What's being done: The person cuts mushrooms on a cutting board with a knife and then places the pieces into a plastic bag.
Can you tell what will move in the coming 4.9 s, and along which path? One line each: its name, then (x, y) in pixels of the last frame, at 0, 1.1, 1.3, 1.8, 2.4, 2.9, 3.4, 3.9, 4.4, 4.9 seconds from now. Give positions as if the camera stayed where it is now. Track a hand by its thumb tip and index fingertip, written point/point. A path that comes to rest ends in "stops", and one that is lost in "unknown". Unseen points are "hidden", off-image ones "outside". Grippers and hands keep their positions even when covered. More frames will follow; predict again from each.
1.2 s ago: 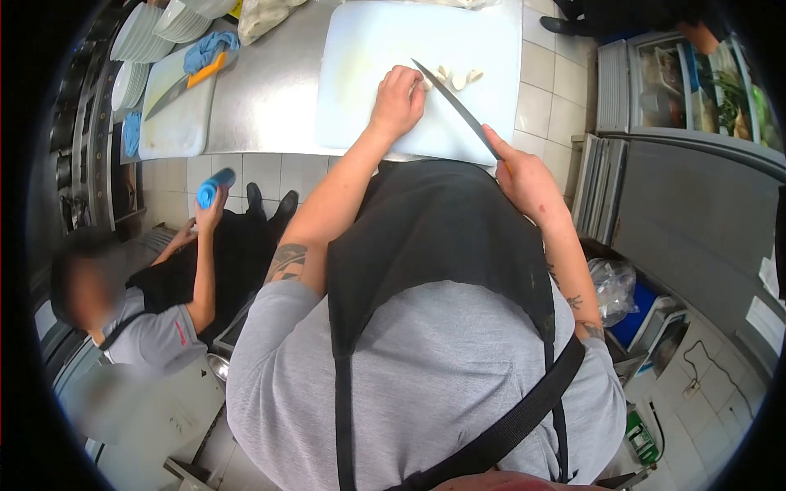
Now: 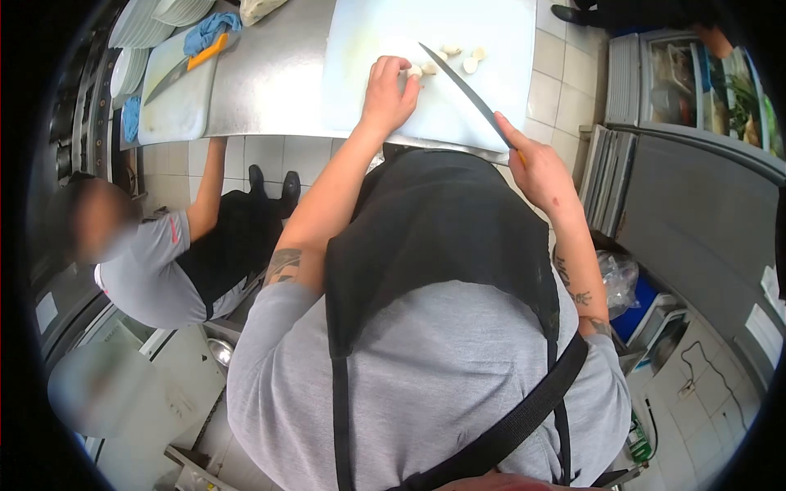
large knife with orange handle: (485, 113) (478, 118) (510, 138) (500, 108) (471, 57) (445, 71) (438, 74) stops
handful of cut mushroom pieces: (436, 64) (435, 64) (443, 62) (485, 56) (427, 36) outside hidden hidden hidden hidden
left hand: (411, 75)/(409, 68) (408, 80)/(421, 72) (415, 70)/(413, 53) (497, 60)/(492, 43) (411, 20)/(423, 15) outside outside outside outside unknown
right hand: (518, 154)/(498, 113) (518, 154)/(491, 120) (543, 176)/(529, 139) (501, 127)/(507, 110) (461, 59)/(464, 22) (465, 93)/(453, 71) (491, 17)/(494, 7) outside outside unknown

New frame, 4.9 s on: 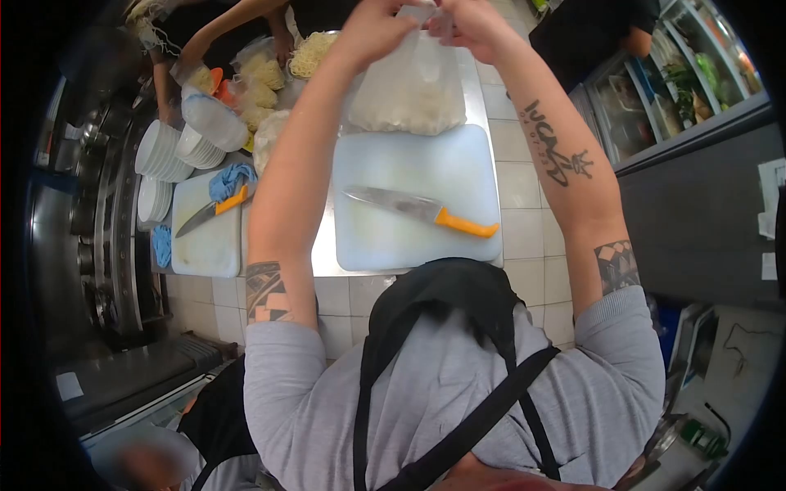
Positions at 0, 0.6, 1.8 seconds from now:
clear plastic bag of chopped mushrooms: (409, 86) (458, 78) (591, 367)
left hand: (406, 17)/(414, 2) (454, 120)/(420, 33) (618, 351)/(626, 341)
right hand: outside/(431, 14) outside (666, 393)/(660, 392)

